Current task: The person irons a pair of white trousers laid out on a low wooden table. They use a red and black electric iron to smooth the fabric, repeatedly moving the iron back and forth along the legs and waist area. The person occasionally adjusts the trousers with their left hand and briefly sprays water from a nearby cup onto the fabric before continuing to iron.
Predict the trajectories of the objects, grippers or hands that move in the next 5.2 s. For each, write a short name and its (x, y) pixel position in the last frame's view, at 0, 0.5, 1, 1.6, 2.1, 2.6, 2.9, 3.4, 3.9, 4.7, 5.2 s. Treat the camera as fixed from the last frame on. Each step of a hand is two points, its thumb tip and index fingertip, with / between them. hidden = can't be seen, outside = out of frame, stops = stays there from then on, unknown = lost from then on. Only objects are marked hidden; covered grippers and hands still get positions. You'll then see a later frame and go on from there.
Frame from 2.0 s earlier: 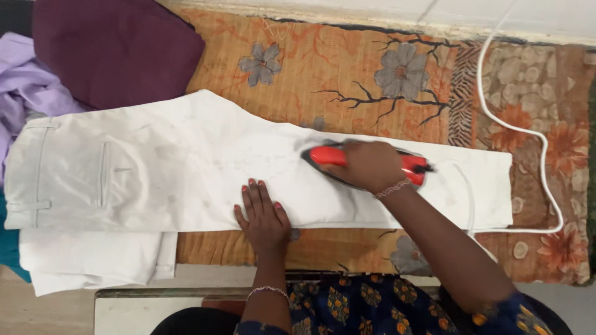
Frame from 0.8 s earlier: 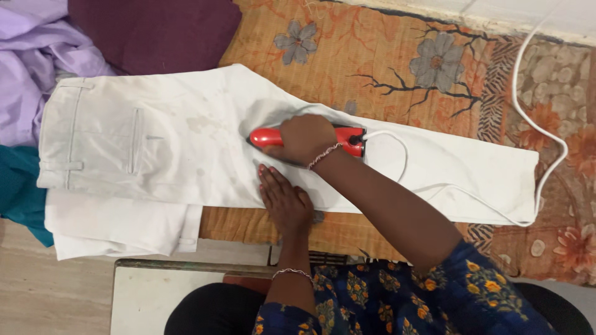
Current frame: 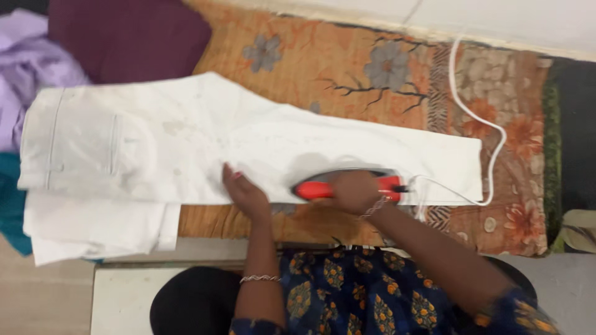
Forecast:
red and black electric iron: (348, 188) (351, 190) (431, 192) (371, 167) (279, 136) (255, 150) (246, 124) (294, 140) (261, 127) (376, 171) (390, 172)
left hand: (237, 175)/(225, 165) (261, 188)/(254, 176) (274, 190)/(244, 176) (264, 194)/(241, 179) (265, 192)/(244, 179) (269, 191)/(247, 179) (270, 193)/(247, 180) (263, 193)/(247, 184) stops
right hand: (318, 207)/(340, 191) (318, 206)/(338, 189) (393, 201)/(416, 187) (337, 173)/(364, 160) (244, 148)/(271, 133) (220, 167)/(244, 145) (206, 135)/(236, 117) (260, 152)/(288, 136) (226, 145)/(252, 123) (344, 181)/(372, 165) (364, 187)/(380, 166)

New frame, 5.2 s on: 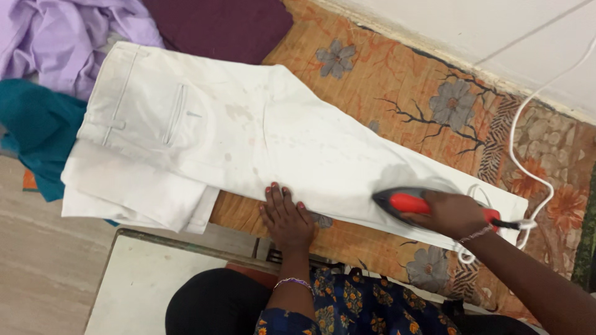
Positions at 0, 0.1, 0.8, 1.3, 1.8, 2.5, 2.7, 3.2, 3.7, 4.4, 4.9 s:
red and black electric iron: (436, 210) (413, 202) (375, 199) (454, 235) (401, 220) (462, 210) (434, 191) (333, 144) (259, 98) (302, 129) (383, 186)
right hand: (405, 220)/(424, 201) (381, 210)/(402, 194) (345, 215)/(365, 195) (425, 253)/(444, 235) (375, 243)/(395, 223) (436, 195)/(471, 204) (407, 183)/(440, 182) (300, 142)/(333, 134) (231, 101)/(261, 88) (273, 135)/(300, 117) (352, 192)/(382, 179)

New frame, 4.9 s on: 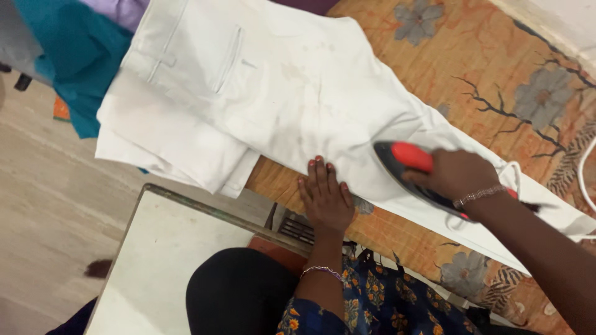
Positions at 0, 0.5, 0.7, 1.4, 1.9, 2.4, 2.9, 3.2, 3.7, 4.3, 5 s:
red and black electric iron: (441, 181) (492, 227) (460, 205) (530, 261) (538, 269) (537, 269) (524, 249) (498, 210) (470, 170) (464, 173) (464, 171)
left hand: (343, 183)/(326, 163) (338, 185)/(321, 165) (336, 186)/(318, 166) (336, 186)/(322, 167) (335, 186)/(322, 170) (407, 180)/(394, 151) (411, 178)/(402, 151) (410, 178)/(400, 150) (413, 177)/(398, 150) stops
right hand: (404, 181)/(439, 172) (459, 233)/(485, 223) (424, 213)/(450, 201) (493, 267)/(514, 257) (504, 272)/(528, 262) (504, 268)/(526, 258) (490, 240)/(517, 241) (463, 202)/(494, 204) (434, 164)/(465, 161) (427, 166)/(459, 163) (428, 164)/(461, 161)

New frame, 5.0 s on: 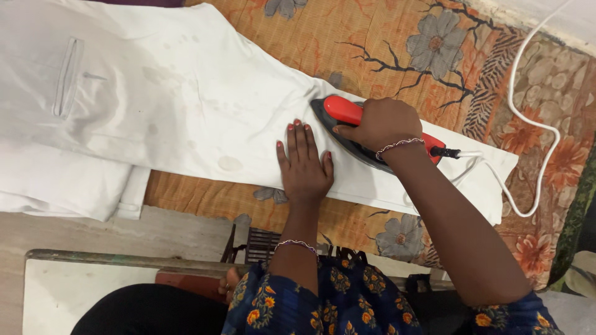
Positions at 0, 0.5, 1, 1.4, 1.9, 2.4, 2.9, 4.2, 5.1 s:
red and black electric iron: (374, 134) (375, 133) (373, 133) (444, 190) (434, 173) (454, 206) (464, 202) (515, 215) (420, 162)
left hand: (327, 151)/(304, 126) (327, 151)/(304, 126) (328, 151)/(305, 125) (328, 149)/(305, 122) (327, 148)/(305, 121) (328, 149)/(307, 121) (302, 148)/(272, 116) (261, 127)/(214, 92) (255, 124)/(218, 96)
right hand: (336, 134)/(372, 124) (336, 134)/(373, 125) (341, 137)/(375, 129) (406, 191)/(441, 182) (401, 170)/(436, 167) (422, 202)/(452, 199) (453, 176)/(477, 187) (526, 181)/(549, 186) (408, 143)/(421, 142)

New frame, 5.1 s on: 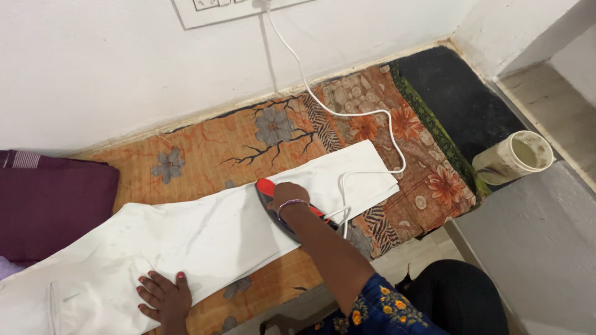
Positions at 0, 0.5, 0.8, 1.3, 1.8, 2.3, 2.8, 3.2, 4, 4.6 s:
red and black electric iron: (290, 210) (313, 206) (326, 206) (380, 197) (380, 199) (377, 194) (354, 224) (313, 227) (243, 253) (203, 280)
white trousers: (168, 251) (168, 251) (168, 251) (168, 251) (168, 251) (168, 251) (168, 251) (168, 251) (150, 264) (135, 276)
left hand: (182, 272)/(147, 273) (180, 278)/(145, 279) (179, 277)/(145, 278) (179, 272)/(144, 273) (193, 279)/(162, 276) (228, 295)/(199, 290) (241, 306)/(212, 300) (186, 330)/(169, 330) outside outside
right hand: (269, 207)/(281, 199) (295, 201)/(309, 192) (307, 197)/(323, 191) (363, 184)/(384, 178) (363, 186)/(382, 185) (366, 194)/(385, 189) (344, 241)/(358, 220) (307, 243)/(315, 219) (243, 281)/(243, 254) (200, 303)/(205, 273)

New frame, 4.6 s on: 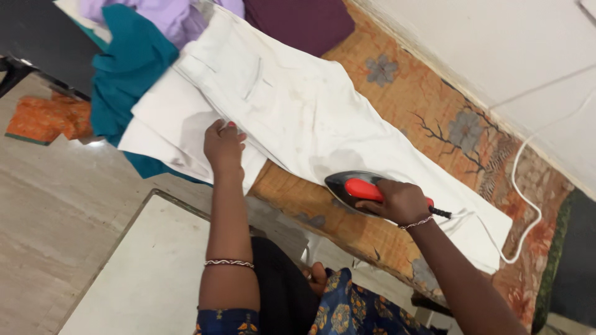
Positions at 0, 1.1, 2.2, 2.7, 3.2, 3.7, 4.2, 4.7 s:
red and black electric iron: (377, 197) (255, 109) (295, 150) (332, 168) (371, 182) (353, 186) (413, 224) (368, 175)
white trousers: (324, 130) (320, 117) (324, 127) (326, 123) (324, 127) (328, 131) (330, 132) (324, 126)
left hand: (231, 125)/(223, 119) (215, 125)/(197, 118) (220, 124)/(228, 128) (244, 126)/(223, 127) (231, 122)/(225, 132) (230, 123)/(225, 133) (231, 124)/(225, 133) (232, 117)/(225, 128)
right hand: (357, 208)/(381, 194) (231, 115)/(266, 101) (272, 156)/(296, 139) (309, 170)/(333, 157) (348, 184)/(374, 173) (330, 192)/(350, 177) (391, 229)/(409, 215) (343, 164)/(369, 159)

